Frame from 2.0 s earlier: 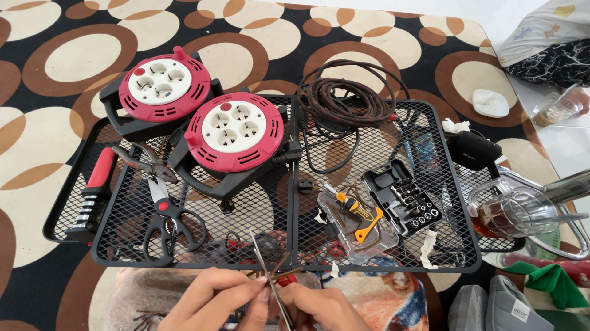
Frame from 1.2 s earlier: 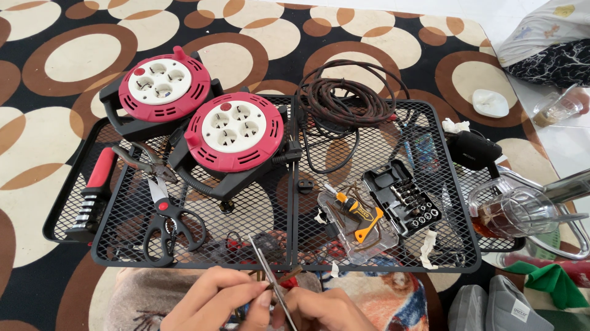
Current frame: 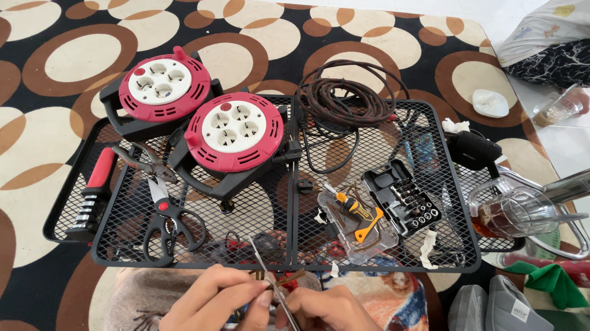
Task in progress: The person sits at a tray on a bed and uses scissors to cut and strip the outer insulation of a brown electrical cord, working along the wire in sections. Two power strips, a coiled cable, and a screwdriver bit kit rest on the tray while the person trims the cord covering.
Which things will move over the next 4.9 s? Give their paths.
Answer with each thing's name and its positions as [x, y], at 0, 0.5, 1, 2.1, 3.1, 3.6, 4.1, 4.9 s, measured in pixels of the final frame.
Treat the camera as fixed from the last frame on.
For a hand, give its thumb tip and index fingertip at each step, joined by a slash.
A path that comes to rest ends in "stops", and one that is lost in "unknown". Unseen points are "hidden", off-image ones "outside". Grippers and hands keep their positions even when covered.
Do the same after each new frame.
slim silver scissors with black handles: [278, 297] [279, 293] [280, 297] [276, 298] [276, 294] [277, 300] [279, 267] [281, 222]
thin brown electrical cord: [268, 285] [268, 286] [267, 288] [264, 282] [264, 283] [263, 285] [249, 280] [235, 274]
left hand: [268, 289]/[260, 283] [266, 288]/[260, 282] [265, 288]/[258, 284] [257, 287]/[252, 281] [259, 286]/[254, 282] [254, 286]/[251, 283] [237, 281]/[236, 282] [226, 276]/[226, 276]
right hand: outside/[291, 324] [298, 328]/[289, 311] outside outside/[287, 323] [302, 327]/[292, 315] outside/[292, 321] unknown

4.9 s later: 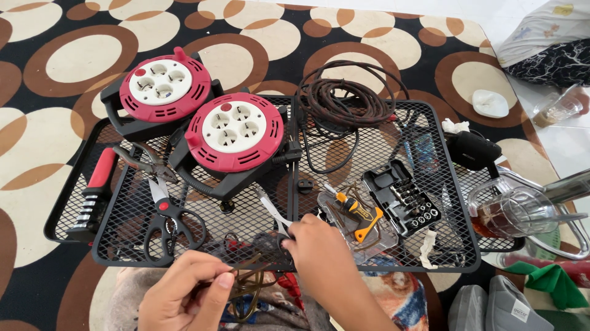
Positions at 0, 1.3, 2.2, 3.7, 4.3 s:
thin brown electrical cord: [235, 274] [258, 292] [263, 289] [280, 306] hidden
left hand: [226, 276]/[226, 276] [254, 300]/[253, 298] [257, 294]/[253, 289] [285, 322]/[277, 303] [288, 325]/[290, 308]
right hand: [284, 241]/[293, 237] [266, 296]/[271, 285] [275, 292]/[275, 284] outside/[291, 303] outside/[326, 324]

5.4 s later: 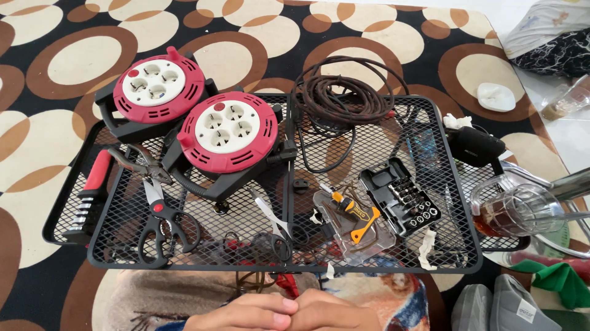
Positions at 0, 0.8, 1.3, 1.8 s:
thin brown electrical cord: hidden [276, 320] [275, 300] [279, 305]
left hand: outside/[279, 323] outside/[265, 327] [269, 313]/[266, 304] [273, 309]/[270, 299]
right hand: outside outside [282, 314]/[287, 301] [290, 310]/[293, 297]

